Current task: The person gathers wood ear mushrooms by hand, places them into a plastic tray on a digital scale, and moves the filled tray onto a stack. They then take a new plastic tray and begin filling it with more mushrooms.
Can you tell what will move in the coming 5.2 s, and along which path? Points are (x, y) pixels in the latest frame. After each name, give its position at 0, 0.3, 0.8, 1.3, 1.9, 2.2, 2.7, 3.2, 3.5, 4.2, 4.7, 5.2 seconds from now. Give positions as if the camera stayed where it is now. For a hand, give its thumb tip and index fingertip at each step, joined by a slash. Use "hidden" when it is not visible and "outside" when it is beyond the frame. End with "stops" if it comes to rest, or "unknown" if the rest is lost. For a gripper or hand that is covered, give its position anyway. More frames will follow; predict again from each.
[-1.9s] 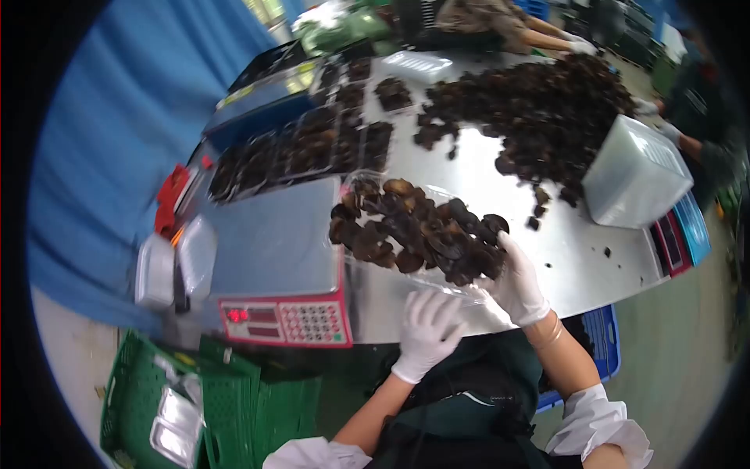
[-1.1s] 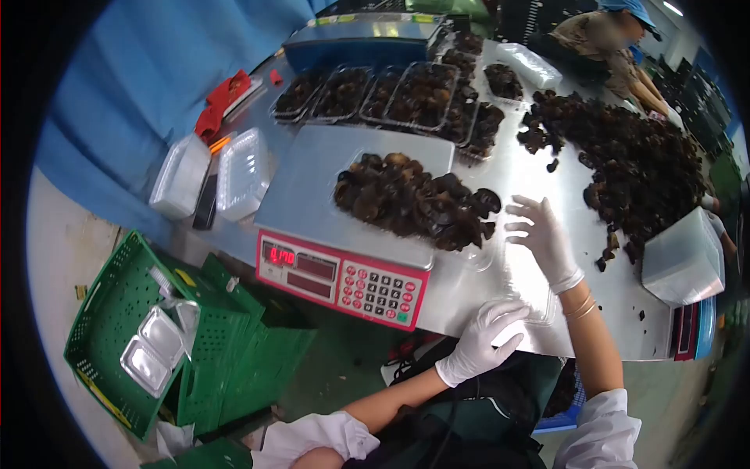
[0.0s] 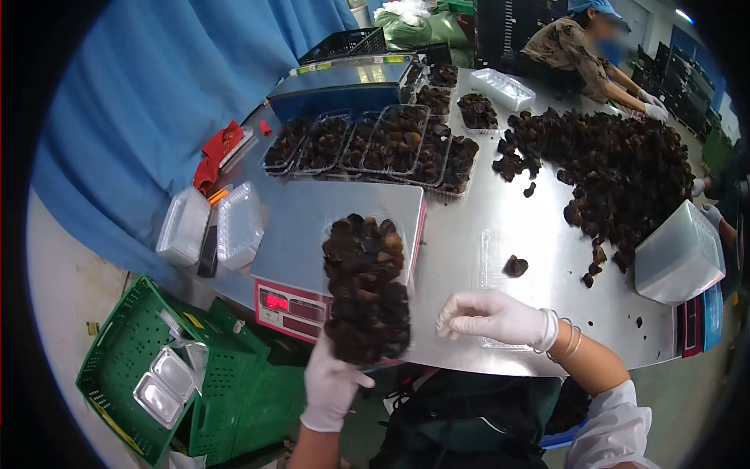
clear plastic tray full of mushrooms: (366, 287) (300, 206) (333, 116) (343, 134) stops
clear plastic tray with one mushroom: (511, 287) (511, 287) (511, 287) (511, 287) (502, 281) (447, 236) (370, 245) stops
small heap of wood ear mushrooms: hidden hidden hidden hidden hidden hidden hidden hidden (591, 229) (546, 280) stops
light brown wood ear mushroom: hidden hidden hidden hidden hidden hidden hidden hidden hidden (534, 346) (502, 357) (514, 300)
left hand: (342, 365)/(339, 316) (267, 270)/(275, 238) (307, 145)/(319, 126) (306, 147)/(314, 151) (397, 300)/(419, 280) (470, 380)/(486, 366) (499, 338)/(506, 328) (535, 282)/(539, 275) (522, 274)/(530, 263) (524, 286)/(534, 265) (503, 377)/(515, 337) (504, 309)/(518, 281)
right hand: (449, 327)/(441, 328) (532, 299)/(519, 307) (605, 318)/(597, 322) (597, 316)/(588, 316) (532, 277)/(537, 289) (491, 232)/(492, 246) (502, 280)/(514, 254) (619, 299)/(626, 282) (591, 226)/(598, 218) (546, 308)/(551, 283) (574, 319)/(576, 304) (575, 293)/(584, 278)

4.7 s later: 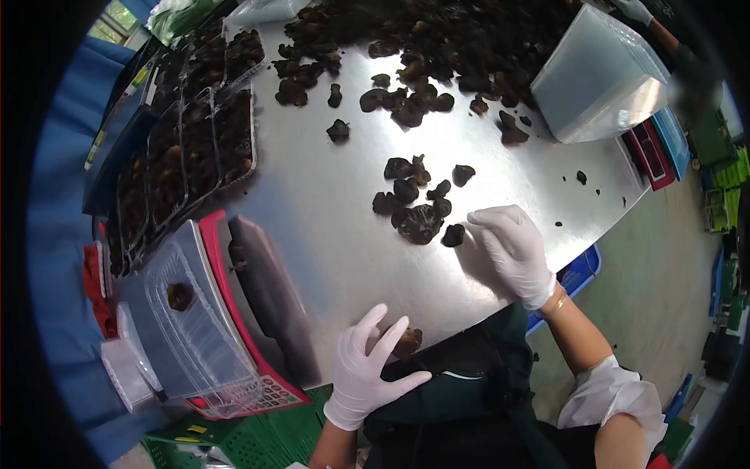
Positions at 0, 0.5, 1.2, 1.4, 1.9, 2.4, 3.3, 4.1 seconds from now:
small heap of wood ear mushrooms: (416, 205) (416, 205) (404, 224) (401, 245) (401, 245) (401, 245) (410, 258) (402, 247)
light brown wood ear mushroom: (405, 342) (378, 263) (379, 264) (379, 264) (379, 264) (379, 264) hidden hidden
left hand: (419, 367)/(401, 322) (371, 286)/(362, 246) (325, 206)/(323, 184) (331, 206)/(326, 186) (376, 220)/(371, 202) (361, 223)/(366, 205) (398, 236)/(404, 213) (373, 226)/(372, 207)
right hand: (480, 243)/(472, 223) (461, 209)/(465, 178) (412, 200)/(388, 178) (455, 177)/(435, 165) (464, 227)/(452, 203) (431, 193)/(430, 191) (430, 194)/(429, 187) (580, 207)/(589, 189)

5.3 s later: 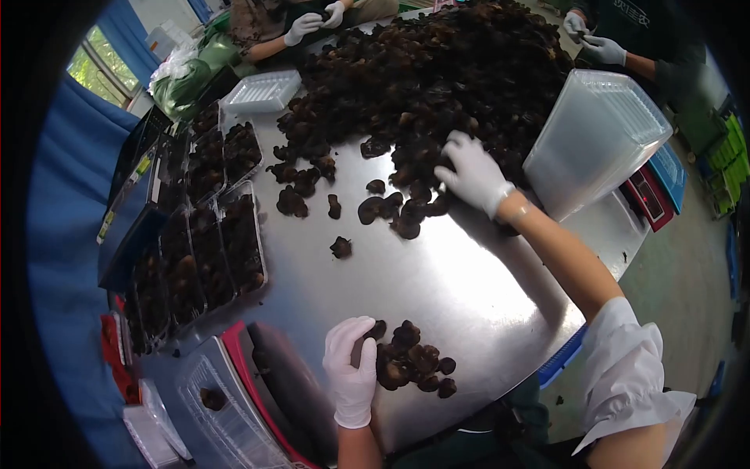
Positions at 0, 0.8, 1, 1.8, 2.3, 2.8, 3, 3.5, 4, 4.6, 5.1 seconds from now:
small heap of wood ear mushrooms: (409, 358) (409, 358) (409, 358) (413, 346) (421, 345) (421, 345) (421, 345) (421, 345) (396, 359) stops
left hand: (371, 339)/(370, 324) (373, 338)/(363, 314) (383, 341)/(371, 309) (378, 339)/(369, 317) (378, 341)/(376, 338) (356, 336)/(362, 334) (362, 334)/(366, 330) (347, 331)/(353, 325) (366, 334)/(358, 313) (357, 334)/(353, 318) (354, 334)/(350, 319)
right hand: (437, 175)/(444, 154) (426, 207)/(435, 158) (420, 262)/(408, 241) (439, 348)/(425, 318) (395, 288)/(391, 282) (551, 237)/(550, 222) (450, 304)/(434, 289) (511, 252)/(509, 232) (383, 376)/(373, 339) (432, 247)/(413, 236) (460, 252)/(450, 221)

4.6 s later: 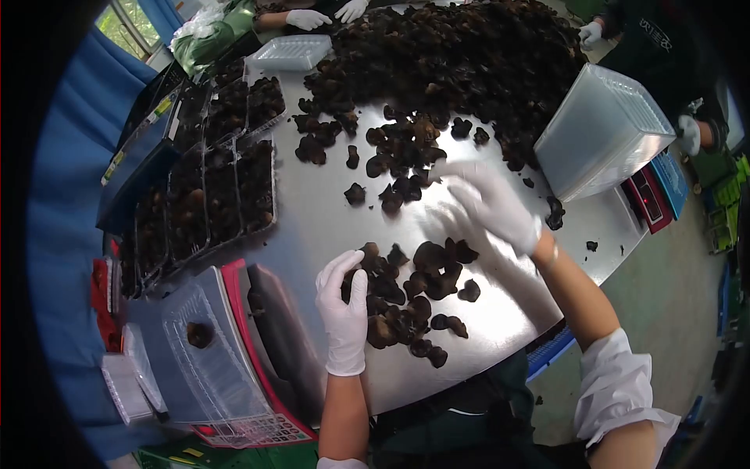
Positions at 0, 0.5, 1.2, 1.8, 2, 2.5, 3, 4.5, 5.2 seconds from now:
left hand: (363, 274)/(361, 258) (360, 275)/(358, 259) (352, 274)/(353, 258) (357, 274)/(355, 259) (355, 272)/(353, 257) (355, 272)/(354, 258) (352, 272)/(353, 259) (348, 274)/(345, 257) (338, 274)/(337, 259)
right hand: (449, 191)/(431, 181) (471, 207)/(464, 179) (419, 243)/(404, 220) (390, 200)/(386, 191) (387, 228)/(386, 205) (378, 208)/(382, 199) (546, 211)/(546, 203) (384, 152)/(388, 122) (458, 283)/(449, 264)

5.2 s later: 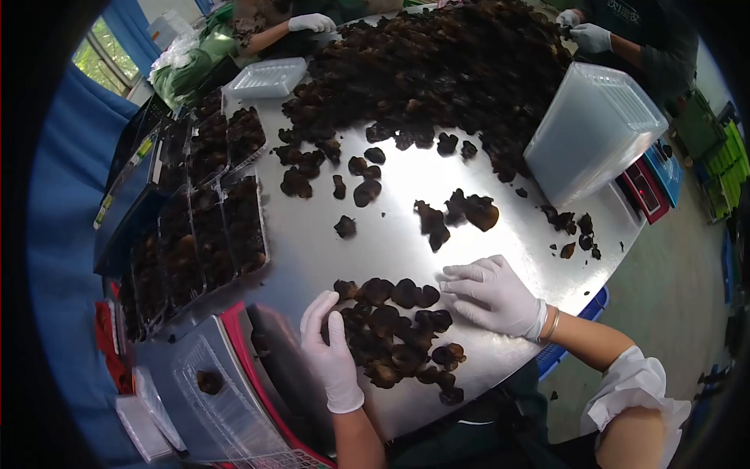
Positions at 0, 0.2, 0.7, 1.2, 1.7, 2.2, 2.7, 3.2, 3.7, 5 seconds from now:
left hand: (336, 313)/(334, 297) (337, 312)/(337, 297) (336, 311)/(336, 296) (334, 312)/(336, 297) (330, 313)/(332, 300) (321, 319)/(322, 303) (327, 317)/(331, 302) (321, 312)/(327, 298) stops
right hand: (459, 309)/(447, 290) (471, 214)/(457, 190) (415, 288)/(410, 266) (485, 213)/(490, 210) (386, 241)/(371, 221) (524, 215)/(525, 210) (504, 261)/(507, 220) (595, 263)/(610, 241) (520, 215)/(521, 205) (459, 196)/(461, 165)

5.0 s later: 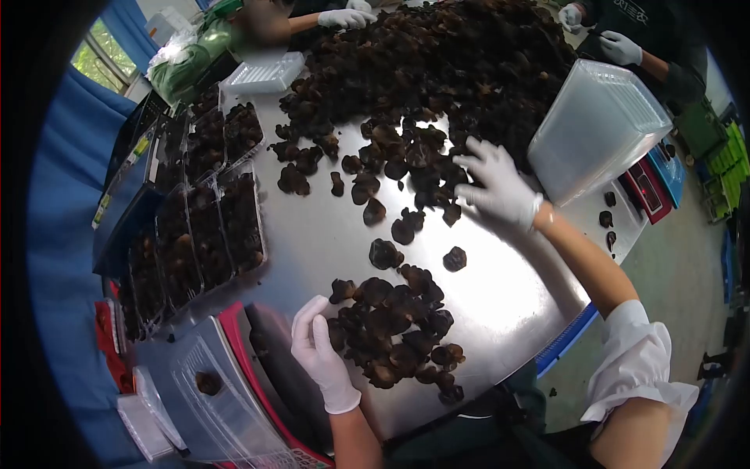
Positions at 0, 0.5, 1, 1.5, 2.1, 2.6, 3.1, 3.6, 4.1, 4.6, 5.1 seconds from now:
dark wood ear mushroom piece: hidden hidden hidden (419, 232) (491, 268) hidden hidden hidden hidden hidden hidden
dark wood ear mushroom clump: hidden hidden hidden hidden hidden (456, 292) (458, 292) (471, 298) (521, 315) hidden hidden
left hand: (318, 316)/(323, 302) (321, 314)/(326, 301) (315, 314)/(320, 301) (317, 316)/(321, 302) (319, 317)/(325, 301) (361, 327)/(351, 309) (389, 351)/(380, 337) (359, 364)/(333, 335) (381, 368)/(374, 374) (569, 383)/(588, 371) (451, 403)/(458, 395)
right hand: (460, 194)/(462, 162) (437, 264)/(440, 220) (421, 221)/(413, 220) (400, 240)/(408, 239) (486, 279)/(482, 264) (605, 311)/(614, 291) (448, 299)/(437, 269) (476, 297)/(470, 261) (528, 325)/(497, 290) (618, 319)/(614, 303) (501, 320)/(496, 298)

